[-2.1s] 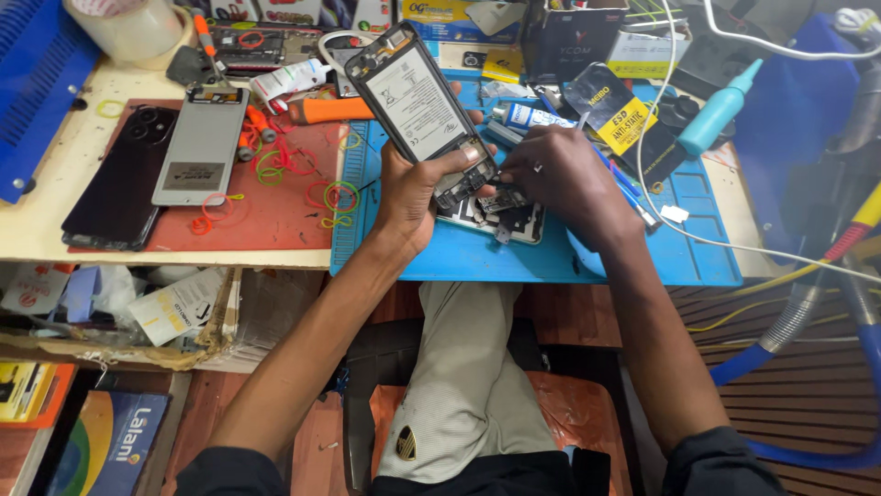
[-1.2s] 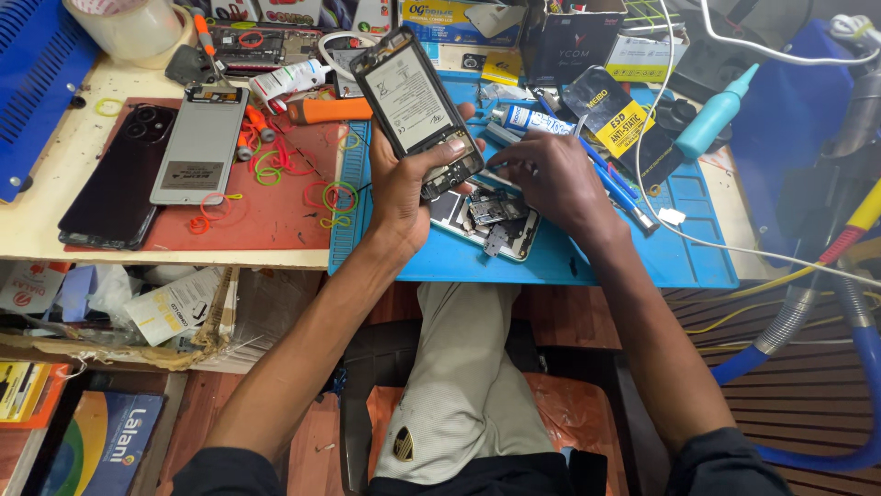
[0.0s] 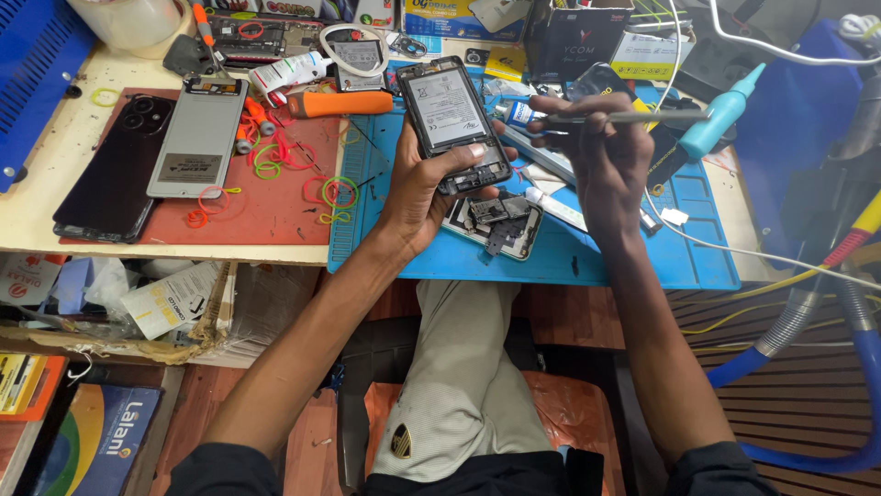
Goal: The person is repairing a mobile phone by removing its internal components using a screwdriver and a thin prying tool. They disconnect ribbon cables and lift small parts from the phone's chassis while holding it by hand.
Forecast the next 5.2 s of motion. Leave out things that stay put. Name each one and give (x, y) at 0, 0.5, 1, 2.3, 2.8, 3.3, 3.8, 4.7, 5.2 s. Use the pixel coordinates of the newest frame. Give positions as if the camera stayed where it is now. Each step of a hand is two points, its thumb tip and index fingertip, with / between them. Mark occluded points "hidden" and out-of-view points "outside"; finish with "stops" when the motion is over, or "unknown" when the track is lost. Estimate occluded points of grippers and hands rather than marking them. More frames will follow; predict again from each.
opened phone chassis with white battery: (453, 124) (449, 115) (445, 109) (441, 109) stops
thin silver prying tool: (619, 118) (581, 192) (557, 210) (540, 220) (532, 226) stops
left hand: (480, 151)/(471, 100) (486, 156)/(456, 90) (495, 160)/(457, 84) (489, 159)/(450, 91) stops
right hand: (596, 117)/(572, 111) (523, 159)/(531, 151) (510, 180)/(510, 169) (503, 188)/(497, 177) (505, 196)/(499, 186) stops

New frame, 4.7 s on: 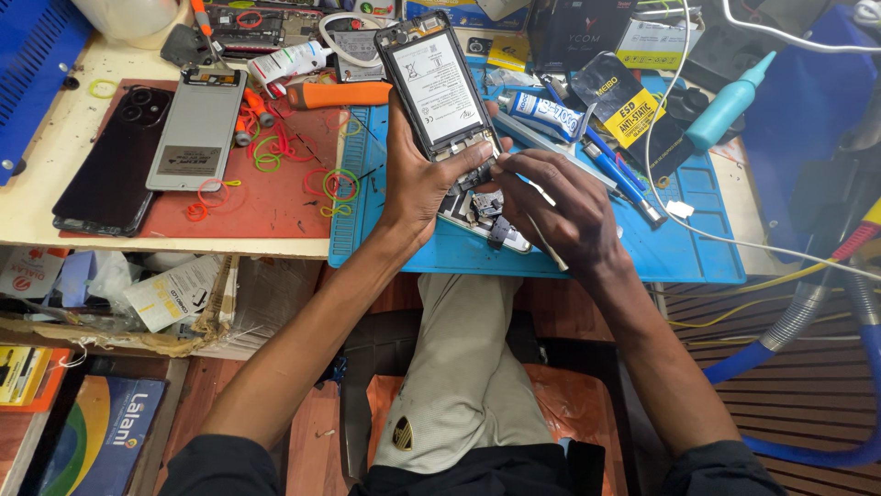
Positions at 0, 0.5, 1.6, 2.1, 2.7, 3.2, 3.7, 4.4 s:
thin silver prying tool: (533, 220) (531, 220) (533, 219) (531, 220) (531, 220) (535, 219) (539, 216) (552, 210)
left hand: (489, 148)/(445, 82) (490, 149)/(446, 85) (489, 150)/(446, 84) (491, 146)/(445, 82) (490, 146)/(444, 81) (488, 147)/(444, 82) (489, 148)/(445, 82) (488, 146)/(465, 92)

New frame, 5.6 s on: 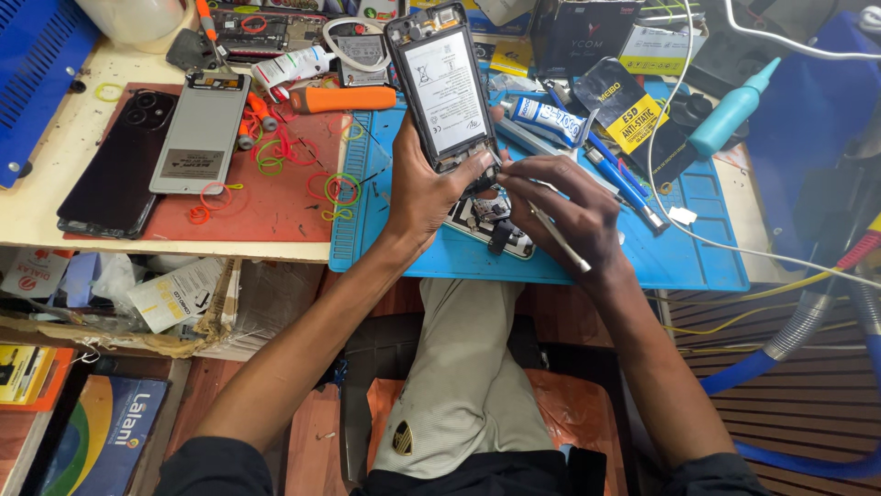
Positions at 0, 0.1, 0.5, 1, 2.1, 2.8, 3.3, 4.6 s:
thin silver prying tool: (544, 220) (539, 222) (532, 227) (542, 219) (525, 227) (523, 227) (522, 227) (546, 216)

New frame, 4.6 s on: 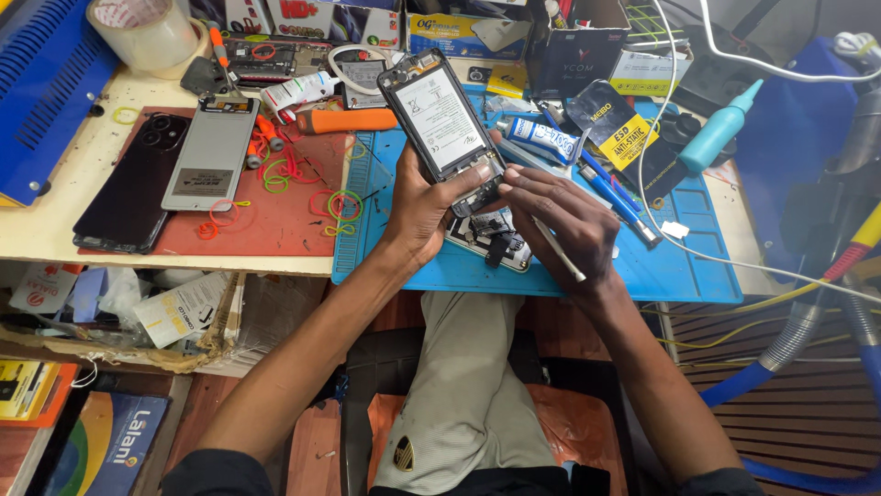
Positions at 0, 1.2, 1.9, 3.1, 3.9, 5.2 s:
thin silver prying tool: (544, 231) (529, 240) (528, 241) (538, 238) (541, 239) (533, 245)

